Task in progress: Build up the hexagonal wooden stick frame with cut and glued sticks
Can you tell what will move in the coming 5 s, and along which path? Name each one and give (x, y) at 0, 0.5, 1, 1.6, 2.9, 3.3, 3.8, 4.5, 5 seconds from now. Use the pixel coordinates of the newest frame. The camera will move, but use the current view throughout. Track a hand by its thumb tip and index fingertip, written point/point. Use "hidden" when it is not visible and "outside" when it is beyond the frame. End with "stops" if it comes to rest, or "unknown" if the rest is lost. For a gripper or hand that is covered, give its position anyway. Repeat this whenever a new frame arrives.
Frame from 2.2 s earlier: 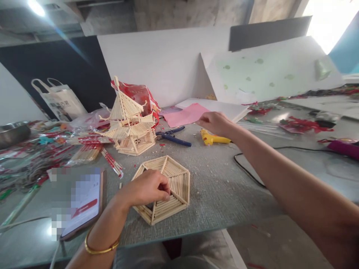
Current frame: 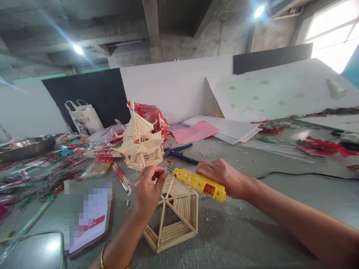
yellow hot glue gun: (200, 184) (200, 184) (199, 185) (197, 176) (193, 192) (193, 192) (199, 159) (198, 185) (195, 190)
short wooden stick: (164, 173) (163, 172) (163, 172) (153, 166) (163, 172) (163, 172) (163, 171) (159, 166) (161, 167)
left hand: (166, 173)/(163, 173) (166, 174)/(163, 174) (165, 174)/(162, 174) (156, 166)/(153, 167) (160, 166)/(158, 168) (158, 166)/(158, 168) (165, 173)/(163, 177) (157, 165)/(157, 167) (158, 166)/(158, 168)
right hand: (202, 181)/(203, 183) (201, 182)/(207, 185) (202, 182)/(207, 185) (200, 178)/(204, 179) (196, 187)/(199, 190) (197, 188)/(199, 191) (207, 164)/(207, 163) (200, 179)/(202, 181) (197, 183)/(200, 187)

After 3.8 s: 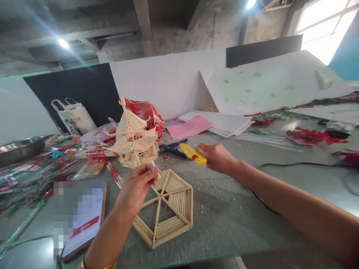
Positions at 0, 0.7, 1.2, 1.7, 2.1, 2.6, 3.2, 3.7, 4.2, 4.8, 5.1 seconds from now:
yellow hot glue gun: (193, 155) (191, 180) (188, 186) (187, 186) (202, 150) (207, 150) (208, 150) (207, 150) (207, 151) (207, 155) (211, 156)
short wooden stick: (156, 169) (153, 164) (154, 164) (154, 165) (165, 195) hidden hidden hidden hidden hidden hidden
left hand: (158, 170)/(156, 174) (151, 163)/(150, 165) (152, 164)/(151, 166) (153, 164)/(151, 165) (167, 191)/(164, 192) (166, 216)/(170, 219) (164, 217)/(168, 222) (165, 217)/(168, 221) (164, 213)/(168, 222) stops
right hand: (202, 159)/(202, 158) (193, 175)/(196, 176) (191, 179)/(194, 182) (191, 178)/(194, 182) (206, 155)/(207, 152) (209, 157)/(210, 152) (209, 157)/(211, 153) (209, 157)/(211, 154) (209, 158)/(212, 154) (210, 157)/(206, 153) (189, 188)/(190, 186)

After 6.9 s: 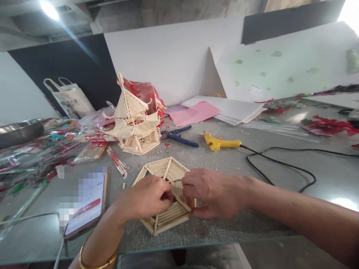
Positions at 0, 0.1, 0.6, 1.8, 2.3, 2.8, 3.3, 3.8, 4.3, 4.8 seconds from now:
short wooden stick: hidden hidden hidden hidden hidden hidden hidden hidden (171, 186) (162, 173)
left hand: (166, 201)/(168, 207) (166, 200)/(168, 207) (165, 201)/(168, 207) (165, 201)/(169, 208) (165, 201)/(170, 208) (166, 201)/(170, 207) (166, 204)/(171, 210) (169, 197)/(171, 201) (170, 191)/(170, 195) (163, 173)/(161, 172)

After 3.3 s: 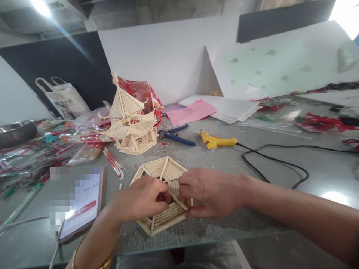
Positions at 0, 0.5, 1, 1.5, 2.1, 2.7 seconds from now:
short wooden stick: hidden hidden (167, 185) (157, 173) (149, 161) (99, 68)
left hand: (162, 204)/(167, 209) (166, 197)/(167, 201) (166, 191)/(167, 194) (158, 173)/(156, 172) (149, 161)/(147, 163) (110, 79)/(97, 81)
right hand: (190, 215)/(189, 204) (190, 215)/(189, 204) (190, 216)/(189, 204) (190, 215)/(190, 205) (187, 212)/(190, 198) (198, 138)/(195, 133)

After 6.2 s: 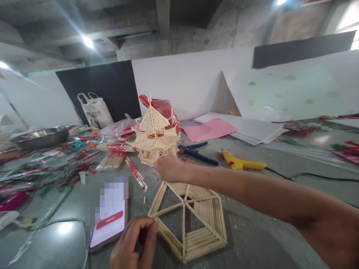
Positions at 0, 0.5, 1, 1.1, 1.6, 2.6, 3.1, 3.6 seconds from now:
red and clear chopstick packet: hidden hidden hidden hidden (134, 147) (241, 110) (242, 110) (226, 119)
red and clear chopstick packet: hidden hidden hidden hidden hidden (141, 151) (142, 171) hidden
right hand: (155, 172)/(158, 171) (141, 178)/(141, 176) (141, 180)/(141, 178) (141, 179)/(142, 179) (149, 160)/(153, 168) (258, 71)/(240, 97) (259, 70)/(237, 99) (229, 89)/(221, 111)

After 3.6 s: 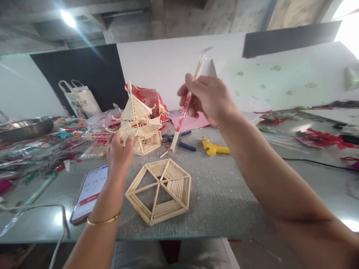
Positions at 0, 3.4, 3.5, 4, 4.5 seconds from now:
long wooden chopstick: hidden (143, 161) (143, 163) (180, 145) (170, 164)
left hand: (134, 138)/(130, 136) (130, 162)/(130, 168) (130, 159)/(130, 165) (165, 153)/(162, 163) (155, 154)/(157, 155)
right hand: (186, 74)/(182, 95) (219, 113)/(222, 113) (216, 110)/(219, 112) (201, 97)/(197, 98) (191, 171)/(190, 176)

